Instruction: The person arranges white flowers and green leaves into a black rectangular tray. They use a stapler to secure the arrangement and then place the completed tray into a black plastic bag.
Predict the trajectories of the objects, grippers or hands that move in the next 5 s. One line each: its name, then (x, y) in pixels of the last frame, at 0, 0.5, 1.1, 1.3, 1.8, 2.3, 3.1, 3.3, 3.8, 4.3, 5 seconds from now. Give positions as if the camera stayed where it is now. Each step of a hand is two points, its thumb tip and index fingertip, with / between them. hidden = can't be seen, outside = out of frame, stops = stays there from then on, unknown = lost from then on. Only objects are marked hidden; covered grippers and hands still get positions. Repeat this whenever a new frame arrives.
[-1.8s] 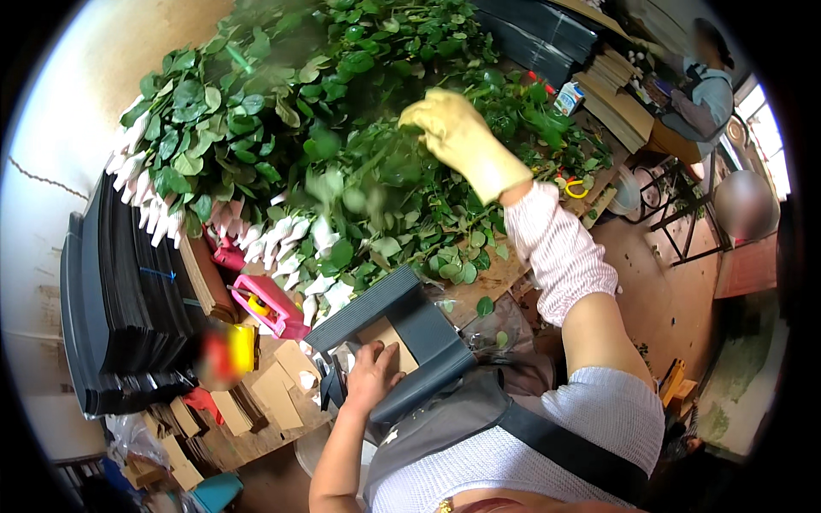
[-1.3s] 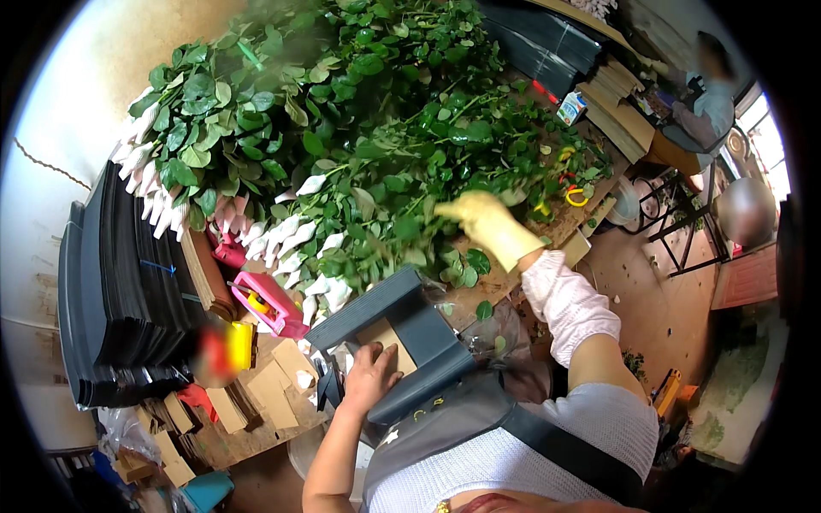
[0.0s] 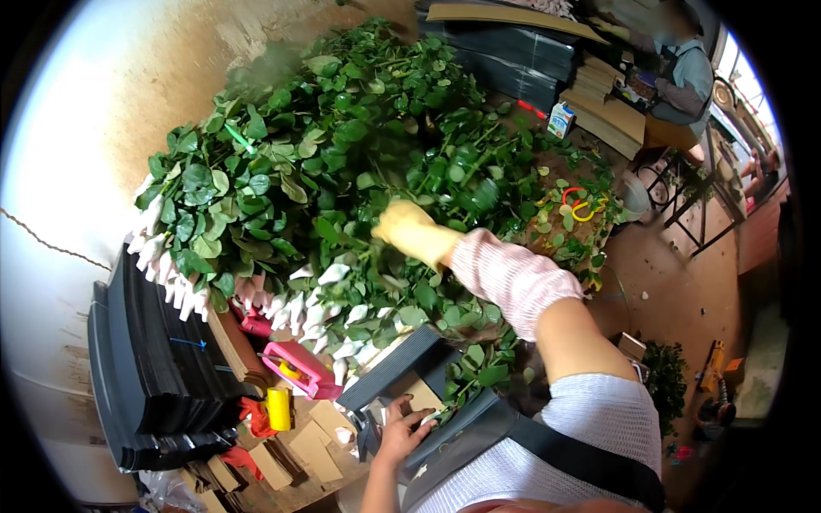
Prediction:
bunch of leafy white roses: (391, 237) (435, 268) (444, 267) (433, 284) hidden hidden hidden hidden hidden hidden hidden
bunch of leafy white roses: hidden hidden hidden (414, 248) (411, 248) (391, 249) (366, 245) (324, 251) hidden hidden hidden
left hand: (434, 425)/(433, 410) (435, 426)/(432, 411) (436, 426)/(433, 411) (437, 426)/(433, 412) (436, 422)/(432, 408) (434, 424)/(432, 410) (435, 419)/(430, 408) (436, 417)/(430, 408) (436, 414)/(430, 406) (433, 416)/(428, 407) (435, 418)/(413, 387)
right hand: (392, 237)/(388, 237) (457, 313)/(428, 288) (455, 285)/(430, 263) (458, 291)/(415, 235) (447, 260)/(426, 244) (441, 289)/(431, 270) (374, 225)/(372, 219) (370, 238)/(365, 221) (462, 226)/(453, 217) (422, 255)/(412, 232) (516, 330)/(507, 332)

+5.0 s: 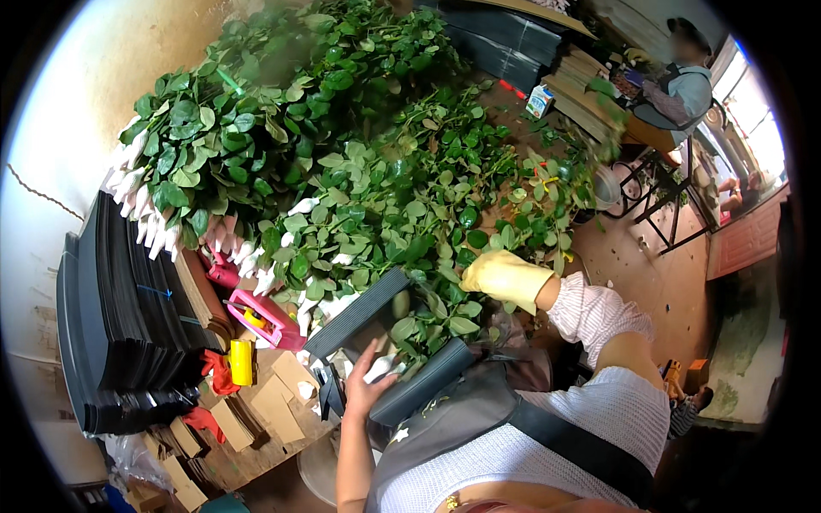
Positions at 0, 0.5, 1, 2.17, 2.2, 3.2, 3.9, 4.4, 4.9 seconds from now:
white rose with leafy stem: (459, 292) (458, 311) (459, 313) (450, 319) (448, 319) hidden hidden hidden hidden
white rose with leafy stem: hidden hidden (419, 250) (472, 281) (466, 286) (430, 303) (432, 328) (445, 313) (458, 311)
left hand: (398, 376)/(376, 342) (388, 370)/(385, 362) (389, 364)/(386, 361) (394, 361)/(369, 342) (395, 361)/(369, 341) (427, 359)/(409, 346) (396, 375)/(383, 349) (400, 378)/(385, 351) (391, 384)/(382, 359)
right hand: (482, 287)/(472, 288) (431, 220)/(422, 214) (470, 217)/(443, 219) (494, 274)/(481, 265) (491, 274)/(477, 265) (433, 349)/(406, 337) (336, 289)/(314, 248) (454, 225)/(450, 197) (479, 137)/(480, 133)

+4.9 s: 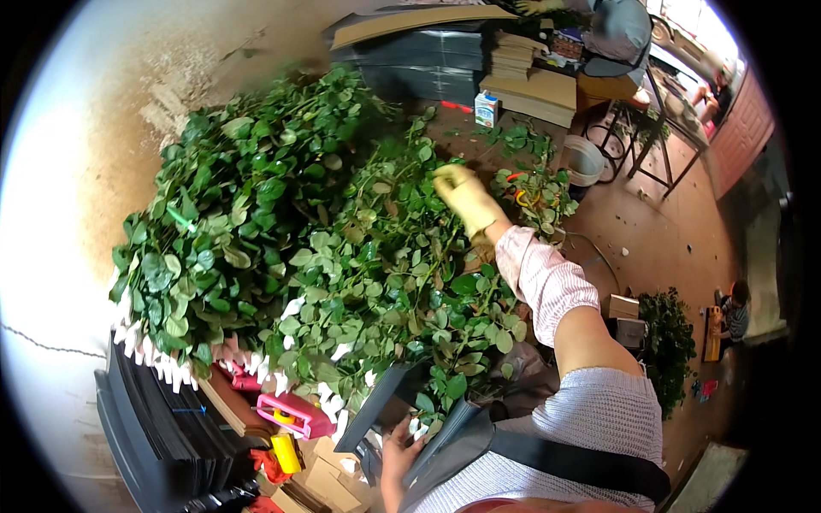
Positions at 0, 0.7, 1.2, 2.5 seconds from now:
scissors with red and yellow handles: (521, 191) (513, 192) (510, 178) (312, 452)
white rose with leafy stem: (468, 359) (464, 364) (463, 361) (435, 439)
left hand: (425, 439)/(411, 419) (423, 447)/(406, 427) (425, 442)/(407, 422) (274, 418)/(312, 398)
right hand: (435, 182)/(435, 175) (505, 196)/(520, 169) (484, 180)/(488, 180) (355, 446)/(329, 416)

